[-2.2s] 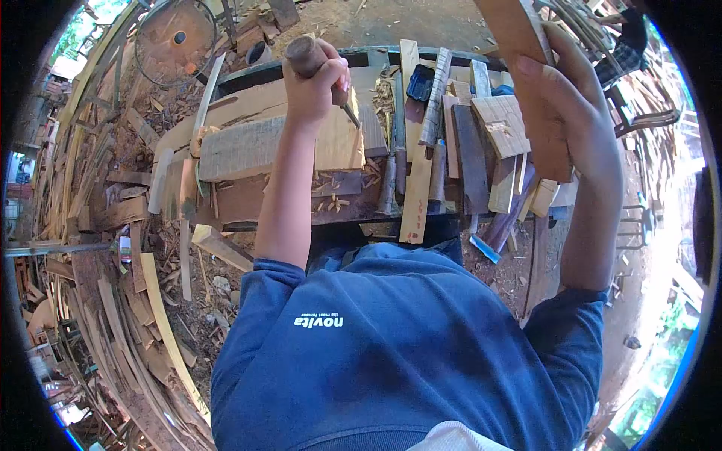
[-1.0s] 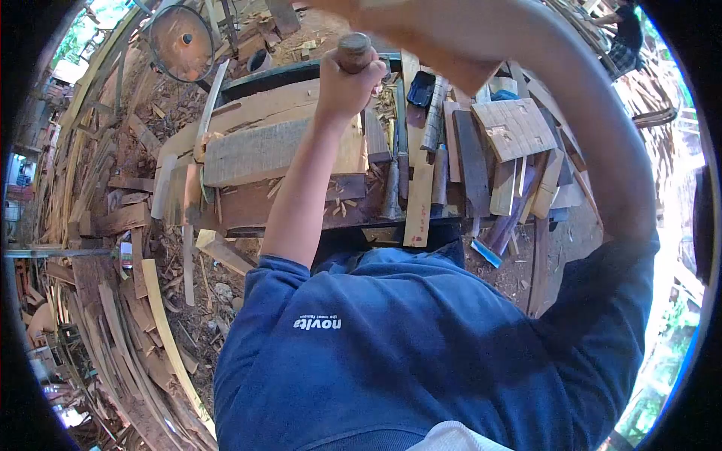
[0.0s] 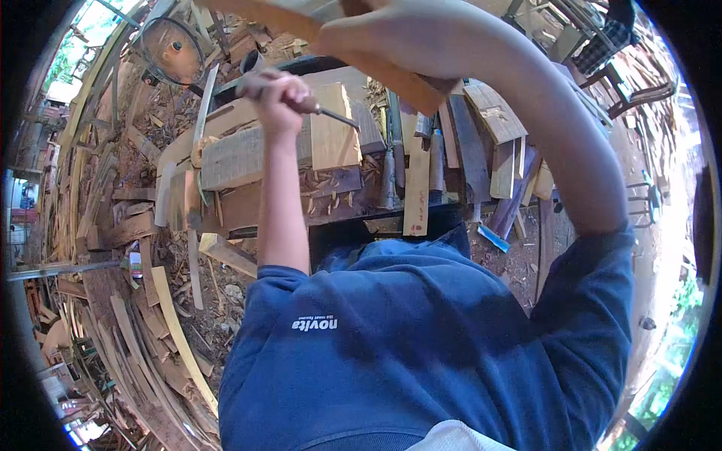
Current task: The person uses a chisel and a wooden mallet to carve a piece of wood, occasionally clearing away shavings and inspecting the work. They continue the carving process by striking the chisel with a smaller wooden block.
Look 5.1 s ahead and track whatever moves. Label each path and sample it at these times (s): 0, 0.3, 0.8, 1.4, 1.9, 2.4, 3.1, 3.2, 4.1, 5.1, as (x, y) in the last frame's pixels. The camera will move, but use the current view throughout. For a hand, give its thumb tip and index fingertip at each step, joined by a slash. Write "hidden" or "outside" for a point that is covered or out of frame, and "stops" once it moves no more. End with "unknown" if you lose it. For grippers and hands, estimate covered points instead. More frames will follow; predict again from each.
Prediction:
wooden-handled chisel: (300, 104) (288, 109) (312, 103) (282, 124) (308, 149) (315, 143) (322, 88) (324, 87) (332, 65) (328, 56)
long reddish wooden striking block: (327, 36) (444, 48) (440, 57) (383, 121) (419, 171) (415, 170) (415, 177) (415, 179) (444, 38) outside
left hand: (289, 79)/(286, 88) (267, 87)/(264, 95) (312, 75)/(309, 82) (244, 109)/(245, 117) (327, 150)/(319, 153) (317, 126)/(310, 134) (321, 59)/(314, 66) (324, 59)/(317, 66) (349, 43)/(344, 54) (343, 23)/(341, 30)
right hand: (343, 47)/(368, 48) outside/(401, 4) (383, 20)/(418, 31) (400, 153)/(413, 133) (426, 194)/(436, 192) (420, 197)/(432, 191) (423, 205)/(435, 199) (422, 207)/(435, 201) (448, 96)/(455, 68) outside

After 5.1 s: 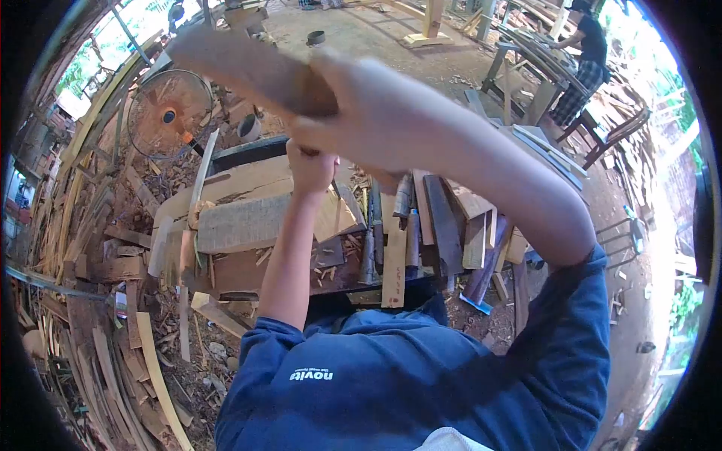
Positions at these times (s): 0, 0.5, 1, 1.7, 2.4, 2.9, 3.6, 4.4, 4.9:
wooden-handled chisel: (316, 154) (331, 178) (325, 164) hidden hidden hidden (327, 164) (320, 155) (284, 196)
long reddish wooden striking block: (288, 90) (289, 91) (290, 69) (303, 97) (322, 121) (320, 118) (315, 111) (371, 99) (319, 154)
left hand: (329, 124)/(327, 130) (326, 142)/(324, 135) (333, 135)/(330, 137) (318, 124)/(318, 125) (322, 134)/(315, 118) (332, 124)/(328, 118) (332, 138)/(330, 144) (332, 135)/(329, 142) (254, 184)/(252, 192)
right hand: (306, 129)/(333, 99) (303, 132)/(317, 101) (293, 114)/(302, 84) (294, 105)/(312, 60) (306, 131)/(319, 112) (335, 149)/(344, 128) (327, 147)/(343, 136) (322, 145)/(338, 130) (317, 165)/(331, 149)

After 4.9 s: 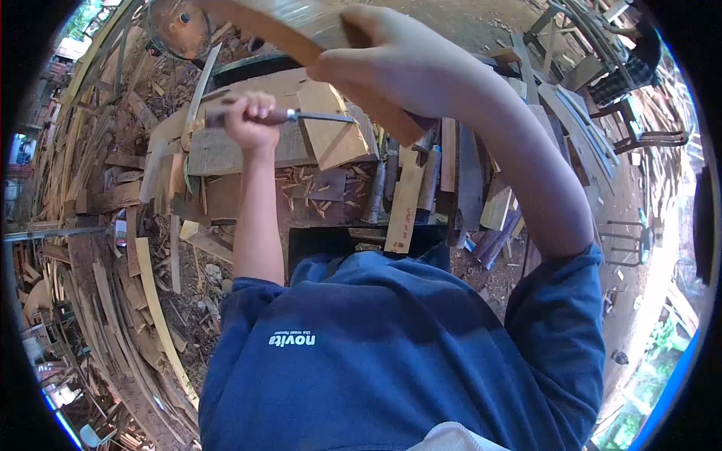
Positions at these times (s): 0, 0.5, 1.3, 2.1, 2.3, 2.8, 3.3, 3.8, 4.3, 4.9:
wooden-handled chisel: (282, 115) (300, 90) (280, 116) (344, 67) (341, 66) (335, 65) (339, 64) (321, 64) (332, 62) (324, 64)
long reddish wooden striking block: (327, 62) (477, 56) (408, 163) (430, 123) (436, 117) (427, 130) (363, 13) outside outside outside
left hand: (245, 101)/(243, 110) (286, 61)/(274, 62) (248, 93)/(248, 104) (359, 42)/(357, 57) (357, 41)/(354, 58) (354, 42)/(350, 58) (358, 42)/(355, 59) (343, 44)/(339, 59) (354, 50)/(348, 57) (348, 45)/(342, 54)
right hand: (321, 75)/(345, 57) (459, 113)/(456, 93) (407, 195)/(428, 189) (425, 156)/(439, 150) (431, 147)/(442, 142) (430, 158)/(441, 156) outside (315, 61)/(340, 41) (269, 14)/(322, 7) outside

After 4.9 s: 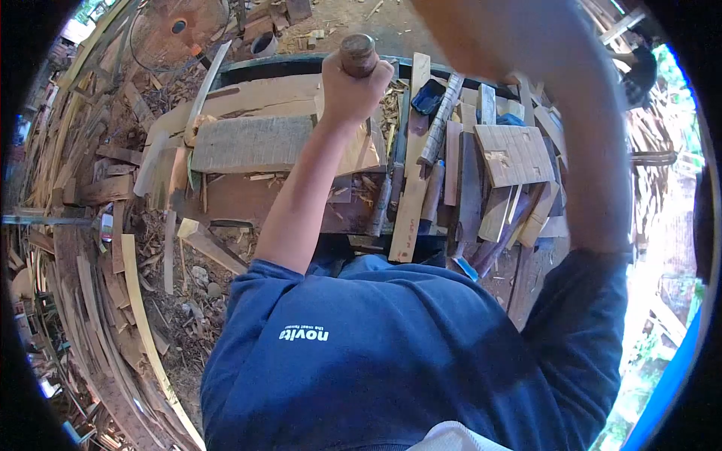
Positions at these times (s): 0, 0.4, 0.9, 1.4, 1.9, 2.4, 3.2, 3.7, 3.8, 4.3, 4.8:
wooden-handled chisel: (361, 74) (342, 84) (355, 85) (303, 115) (335, 101) (337, 103) (335, 108) (338, 108) stops
long reddish wooden striking block: (451, 32) (351, 21) (351, 44) (437, 95) (412, 168) stops
pale wooden workpiece block: (358, 141) (358, 141) (358, 141) (358, 141) (355, 135) (352, 138) (339, 138) stops
left hand: (387, 60)/(379, 68) (367, 63)/(363, 71) (399, 65)/(391, 66) (272, 92)/(273, 103) (287, 96)/(302, 97) (308, 86)/(304, 88) (314, 88)/(311, 88) stops
right hand: outside/(392, 3) (341, 40)/(365, 38) (361, 65)/(382, 45) (446, 140)/(456, 121) (409, 198)/(433, 184) (363, 117)/(375, 129) (357, 127)/(362, 134) (373, 145)/(377, 145) (372, 148)/(378, 137) (358, 154)/(364, 130) (355, 158)/(363, 130)

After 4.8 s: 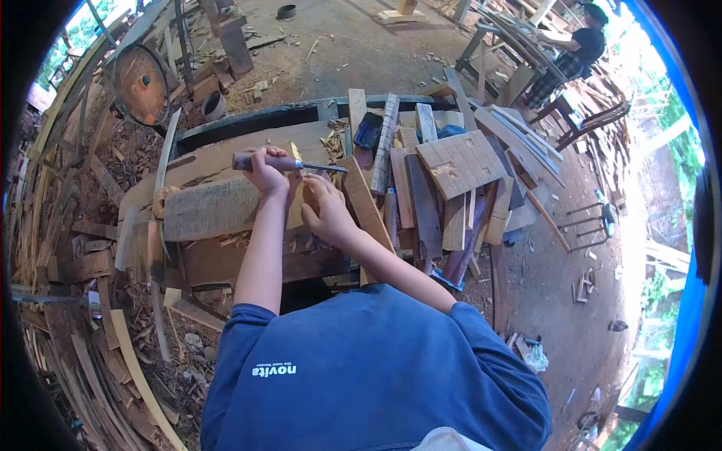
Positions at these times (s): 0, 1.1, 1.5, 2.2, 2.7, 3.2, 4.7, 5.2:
wooden-handled chisel: (289, 165) (289, 164) (289, 164) (284, 163) (282, 164) (282, 163) (277, 140) (278, 144)
left hand: (263, 149)/(255, 150) (263, 148)/(255, 150) (263, 148)/(255, 149) (262, 148)/(254, 150) (261, 148)/(259, 152) (262, 148)/(258, 151) (298, 119)/(294, 135) (297, 127)/(294, 140)
right hand: (307, 206)/(309, 180) (307, 207)/(312, 180) (308, 207)/(312, 177) (308, 207)/(307, 184) (309, 205)/(307, 175) (324, 222)/(328, 200) (368, 259)/(383, 221) (372, 258)/(386, 221)

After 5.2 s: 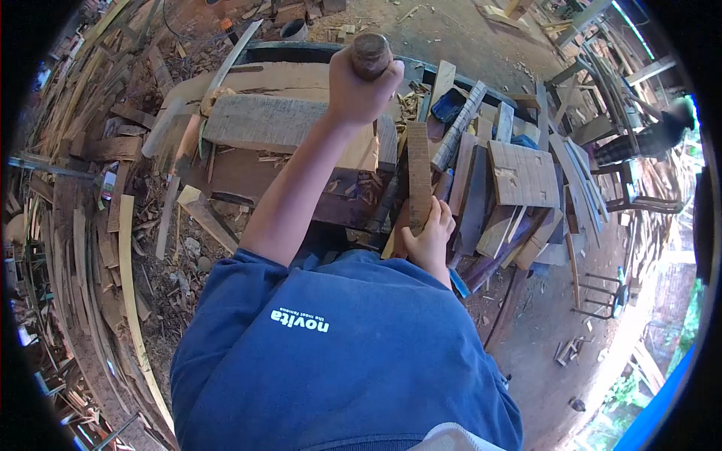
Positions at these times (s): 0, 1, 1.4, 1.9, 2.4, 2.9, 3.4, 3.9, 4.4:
wooden-handled chisel: (371, 72) (392, 76) (403, 73) (411, 73) (388, 71) (323, 114) (371, 85) (387, 77) (393, 77)
long reddish wooden striking block: (420, 183) (427, 180) (561, 82) (572, 74) (509, 68) (480, 99) (517, 126) (520, 124) (537, 125)
left hand: (398, 64)/(390, 75) (413, 74)/(406, 78) (425, 72)/(416, 69) (430, 73)/(423, 69) (410, 68)/(407, 71) (301, 82)/(297, 89) (389, 62)/(383, 67) (407, 69)/(405, 74) (414, 69)/(411, 76)
right hand: (408, 229)/(436, 198) (421, 222)/(438, 203) (546, 111)/(567, 46) (492, 88)/(487, 48) (492, 56)/outside (498, 146)/(492, 74) (529, 174)/(532, 106) (530, 175)/(536, 100) (544, 162)/(568, 74)

